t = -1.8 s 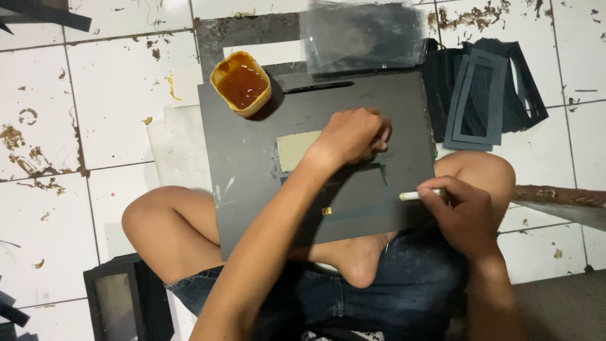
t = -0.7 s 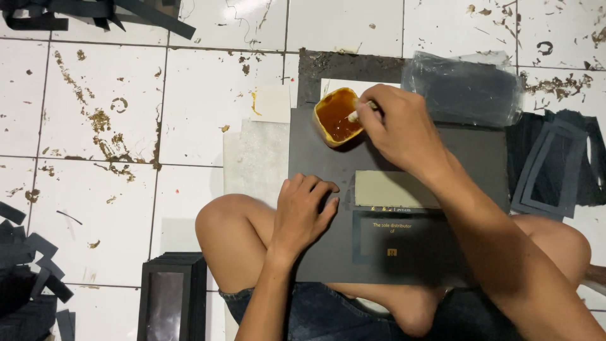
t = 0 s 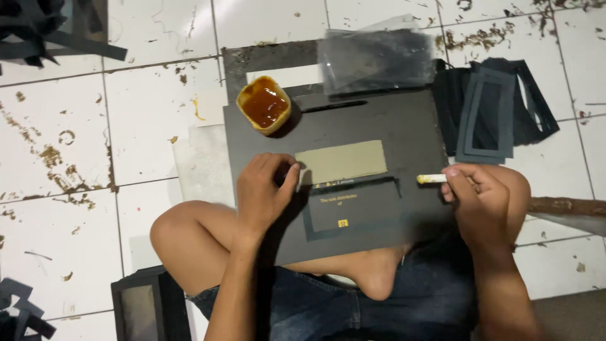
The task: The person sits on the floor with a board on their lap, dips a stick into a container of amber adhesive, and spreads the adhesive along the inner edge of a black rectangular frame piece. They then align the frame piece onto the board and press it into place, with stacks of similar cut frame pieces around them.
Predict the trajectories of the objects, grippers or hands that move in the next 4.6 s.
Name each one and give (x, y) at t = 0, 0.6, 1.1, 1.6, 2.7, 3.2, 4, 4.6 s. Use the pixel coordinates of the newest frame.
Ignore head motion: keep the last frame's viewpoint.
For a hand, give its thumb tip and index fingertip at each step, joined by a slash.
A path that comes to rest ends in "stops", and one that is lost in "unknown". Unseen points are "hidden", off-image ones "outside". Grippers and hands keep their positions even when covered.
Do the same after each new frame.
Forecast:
white glue applicator stick: (435, 178) (420, 189) (419, 198) (414, 182) (422, 218) (417, 190) (418, 212) (404, 222)
left hand: (296, 168)/(293, 164) (400, 174)/(397, 166) (398, 172)/(396, 164) stops
right hand: (453, 174)/(445, 171) (420, 189)/(418, 185) (419, 194)/(416, 195) (413, 181)/(411, 180) (421, 215)/(421, 214) (417, 188)/(418, 187) (418, 210)/(416, 208) (406, 219)/(405, 220)

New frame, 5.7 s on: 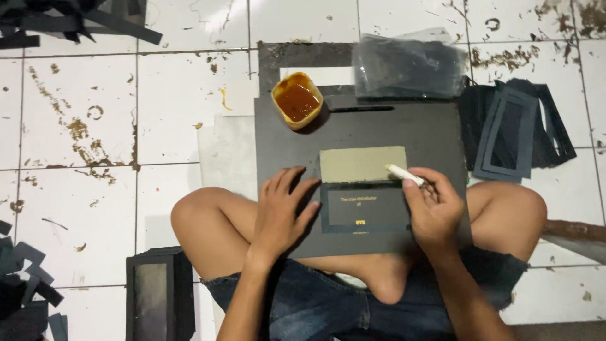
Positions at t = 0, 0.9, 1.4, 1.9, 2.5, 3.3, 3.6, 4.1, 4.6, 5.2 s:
white glue applicator stick: (405, 174) (318, 108) (426, 185) (434, 229) (404, 228) (372, 234) (365, 234) (390, 227) (353, 231) (408, 226)
left hand: (318, 203)/(319, 180) (323, 216)/(312, 178) (329, 216)/(314, 177) (335, 222)/(323, 178) stops
right hand: (404, 181)/(409, 170) (318, 106)/(321, 103) (441, 183)/(435, 179) (440, 234)/(441, 229) (407, 228)/(406, 225) (372, 237)/(372, 231) (365, 238)/(364, 231) (390, 230)/(390, 226) (353, 239)/(351, 232) (410, 230)/(411, 227)

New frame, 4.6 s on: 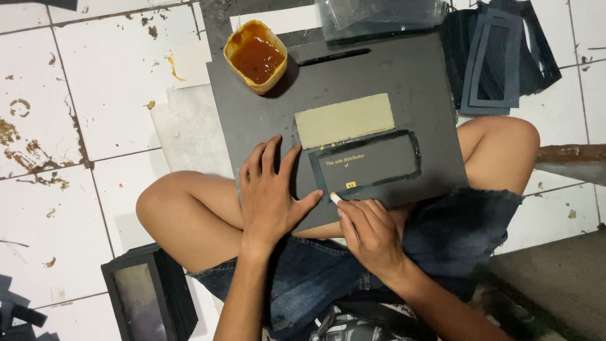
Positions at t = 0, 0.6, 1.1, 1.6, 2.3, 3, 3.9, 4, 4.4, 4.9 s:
white glue applicator stick: (339, 202) (397, 185) (349, 103) (257, 51) (351, 129) (345, 203) (389, 190) (376, 191) (392, 187) (398, 187)
left hand: (319, 195)/(298, 148) (319, 195)/(299, 147) (314, 189)/(296, 148) (308, 188)/(288, 148) (307, 182)/(292, 145) (318, 191)/(296, 145) stops
right hand: (340, 209)/(338, 202) (399, 189)/(401, 186) (352, 111)/(352, 97) (254, 46)/(262, 46) (364, 112)/(351, 117) (345, 208)/(345, 199) (385, 190)/(386, 185) (373, 194)/(373, 186) (390, 189)/(390, 183) (396, 191)/(397, 184)

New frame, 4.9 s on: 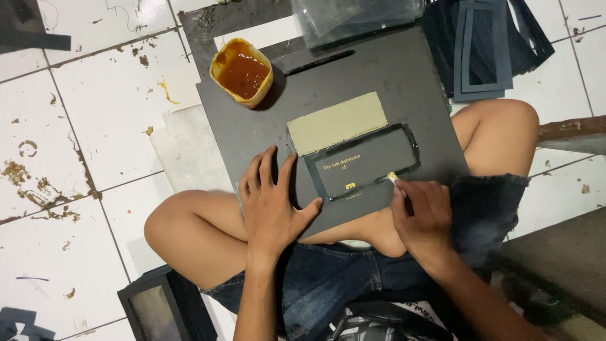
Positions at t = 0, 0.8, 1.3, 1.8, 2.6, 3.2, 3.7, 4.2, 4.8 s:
white glue applicator stick: (398, 184) (381, 190) (406, 180) (435, 169) (431, 168) (399, 183) (428, 147) (264, 97) (249, 82)
left hand: (319, 201)/(295, 155) (323, 199)/(294, 155) (322, 200)/(293, 156) (324, 201)/(296, 156) (325, 199)/(295, 154) (323, 199)/(293, 154) (322, 194)/(290, 154) (294, 160)/(272, 133) (280, 156)/(267, 134)
right hand: (396, 187)/(396, 181) (380, 195)/(376, 186) (404, 182)/(403, 178) (435, 170)/(435, 166) (431, 169)/(431, 168) (400, 185)/(399, 180) (430, 155)/(436, 145) (266, 106)/(263, 91) (244, 73)/(250, 74)

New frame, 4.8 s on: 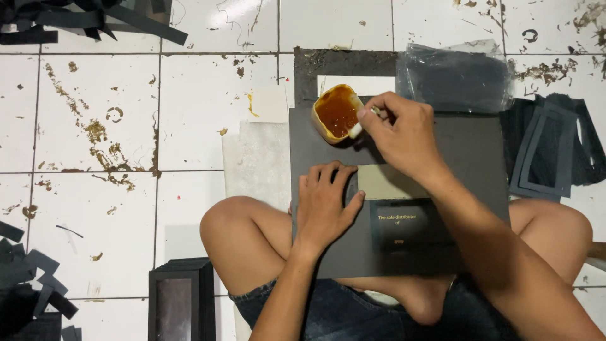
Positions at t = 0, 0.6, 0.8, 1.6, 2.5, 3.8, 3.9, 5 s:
white glue applicator stick: (363, 122) (478, 201) (487, 218) (397, 207) (394, 229) (394, 247) (388, 248) (411, 246)
left hand: (362, 192)/(356, 169) (349, 185)/(355, 169) (353, 183)/(355, 168) (372, 198)/(368, 170) stops
right hand: (362, 114)/(366, 116) (504, 190)/(489, 183) (515, 210)/(501, 207) (400, 203)/(400, 205) (392, 226)/(392, 227) (392, 247)/(392, 243) (387, 251)/(385, 246) (414, 243)/(415, 238)

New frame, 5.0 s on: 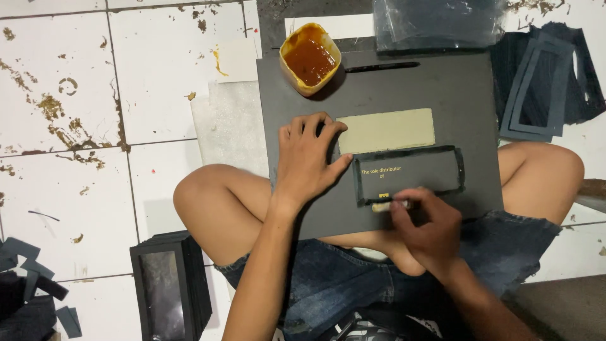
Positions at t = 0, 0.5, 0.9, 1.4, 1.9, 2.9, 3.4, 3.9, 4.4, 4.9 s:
white glue applicator stick: (391, 206) (370, 161) (373, 161) (382, 164) (366, 167) (401, 222) (415, 208) (421, 213) (416, 209) (430, 206)
left hand: (349, 157)/(343, 129) (345, 150)/(343, 130) (349, 159)/(342, 129) (349, 160)/(342, 131) (346, 160)/(340, 131) (347, 176)/(346, 153) (348, 208)/(341, 172) (354, 207)/(342, 176) (341, 203)/(337, 177) (350, 207)/(333, 172)
right hand: (394, 203)/(394, 197) (365, 160)/(369, 158) (368, 159)/(373, 158) (379, 162)/(380, 164) (364, 165)/(364, 165) (400, 222)/(400, 217) (410, 207)/(413, 204) (418, 212)/(420, 209) (413, 208)/(417, 205) (427, 204)/(431, 202)

